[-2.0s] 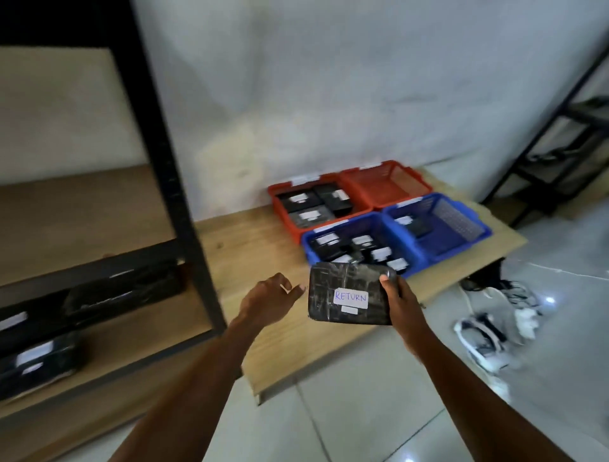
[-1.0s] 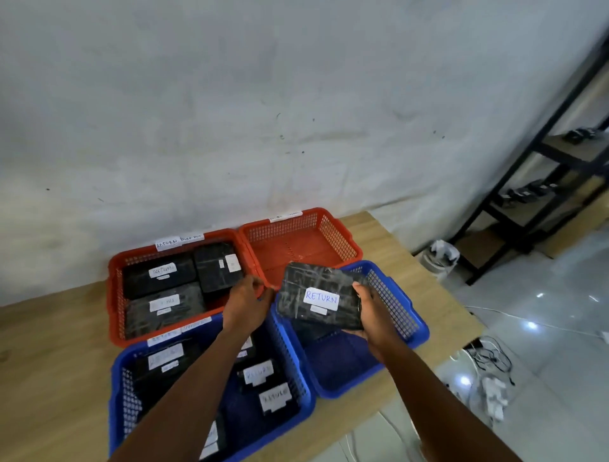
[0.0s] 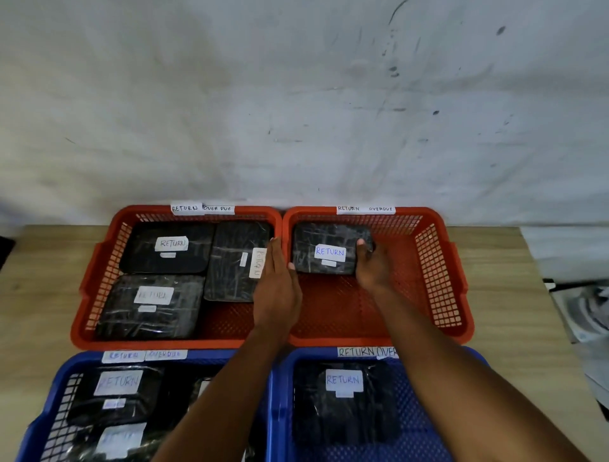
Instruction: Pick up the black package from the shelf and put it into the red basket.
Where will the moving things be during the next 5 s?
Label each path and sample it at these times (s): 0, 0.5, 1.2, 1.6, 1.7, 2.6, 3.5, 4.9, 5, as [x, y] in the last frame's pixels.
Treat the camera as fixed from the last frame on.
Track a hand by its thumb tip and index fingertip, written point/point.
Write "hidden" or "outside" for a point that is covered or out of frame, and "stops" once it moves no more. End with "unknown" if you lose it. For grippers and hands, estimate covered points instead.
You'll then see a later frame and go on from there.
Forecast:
left hand: [291, 263]/[272, 238] [283, 264]/[268, 237] outside outside outside outside outside outside outside
right hand: [360, 236]/[364, 245] [347, 243]/[361, 234] outside outside outside outside outside outside outside

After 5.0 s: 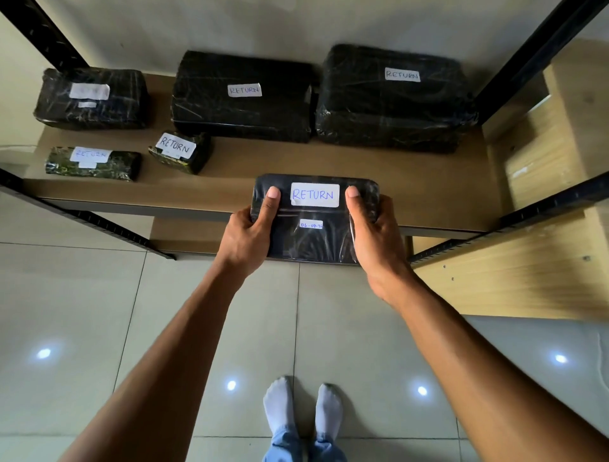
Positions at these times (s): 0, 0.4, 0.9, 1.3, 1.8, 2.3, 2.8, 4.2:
black package with RETURN label: [314, 218] [314, 239] [308, 235] [325, 246] outside hidden outside outside
left hand: [276, 188]/[280, 226] [284, 205]/[280, 237] [270, 206]/[280, 237] [284, 203]/[289, 236] [482, 185]/[458, 251] outside outside outside
right hand: [354, 190]/[360, 204] [347, 212]/[334, 231] [351, 206]/[365, 220] [369, 213]/[369, 229] outside unknown

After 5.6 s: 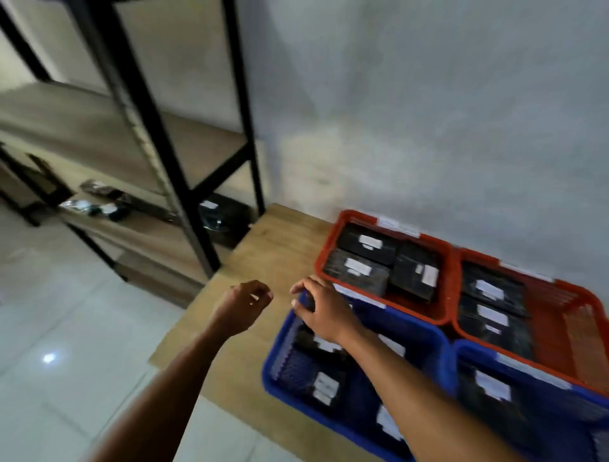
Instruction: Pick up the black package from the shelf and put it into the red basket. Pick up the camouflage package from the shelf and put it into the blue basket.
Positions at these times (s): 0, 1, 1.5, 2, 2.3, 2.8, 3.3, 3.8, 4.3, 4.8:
small camouflage package: [114, 211] [114, 211] [114, 211] [114, 211] [113, 211] [101, 205] [79, 218] [88, 227] [89, 232] [79, 228]
left hand: [271, 298]/[271, 300] [29, 223]/[33, 228] [60, 220]/[66, 220] [101, 225]/[103, 215] [103, 228]/[103, 216] [93, 219]/[104, 216] [85, 207]/[73, 218] [88, 212]/[90, 232] [90, 217]/[94, 236] [80, 214]/[88, 232]
right hand: [294, 302]/[293, 295] [56, 224]/[62, 226] [79, 217]/[86, 219] [116, 205]/[130, 211] [114, 205]/[130, 212] [104, 201]/[114, 202] [89, 212]/[96, 218] [100, 218]/[97, 229] [99, 221]/[97, 232] [86, 216]/[95, 227]

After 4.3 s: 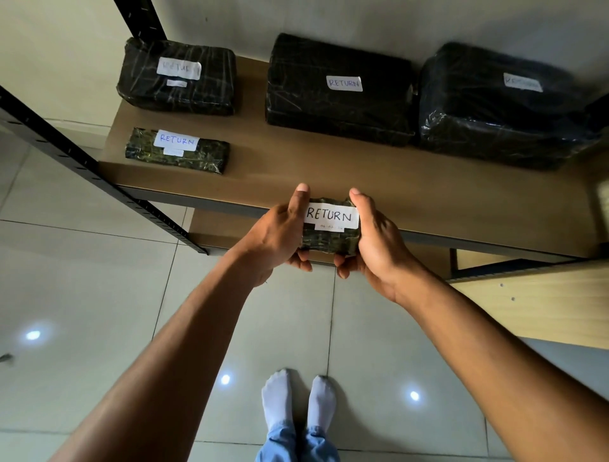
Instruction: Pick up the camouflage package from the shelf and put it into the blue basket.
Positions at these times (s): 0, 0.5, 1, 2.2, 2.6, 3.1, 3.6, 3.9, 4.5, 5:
small camouflage package: [330, 225] [334, 227] [341, 235] hidden hidden outside outside outside outside outside
left hand: [308, 184]/[328, 229] [309, 186]/[331, 226] [313, 189]/[312, 221] unknown
right hand: [352, 188]/[325, 215] [371, 191]/[344, 207] [372, 204]/[327, 219] unknown

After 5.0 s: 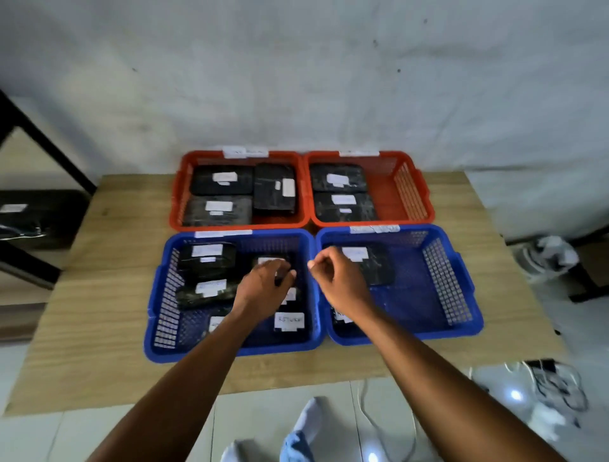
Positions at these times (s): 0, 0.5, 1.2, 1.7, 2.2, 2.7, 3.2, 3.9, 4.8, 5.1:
left hand: [294, 271]/[290, 269] outside outside outside outside outside outside outside outside outside
right hand: [311, 262]/[317, 265] [31, 344]/[43, 334] outside outside outside outside outside outside outside outside

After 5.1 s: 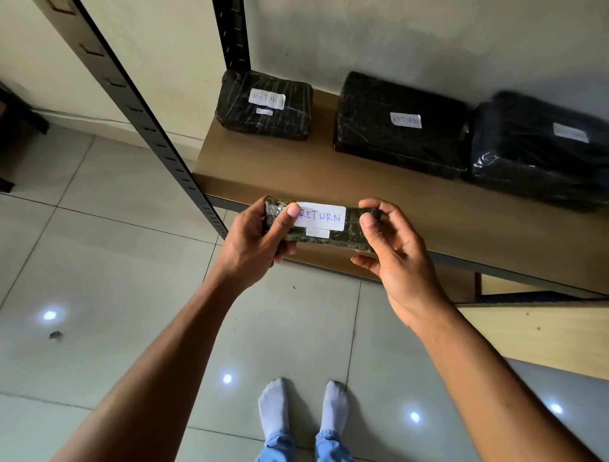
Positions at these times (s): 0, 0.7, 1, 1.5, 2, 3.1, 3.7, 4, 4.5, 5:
long flat camouflage package: [322, 224] [531, 308] hidden hidden hidden outside outside outside outside outside
left hand: [295, 205]/[292, 224] [442, 230]/[398, 281] outside unknown
right hand: [364, 216]/[359, 205] [542, 295]/[522, 274] outside outside outside outside outside outside outside outside

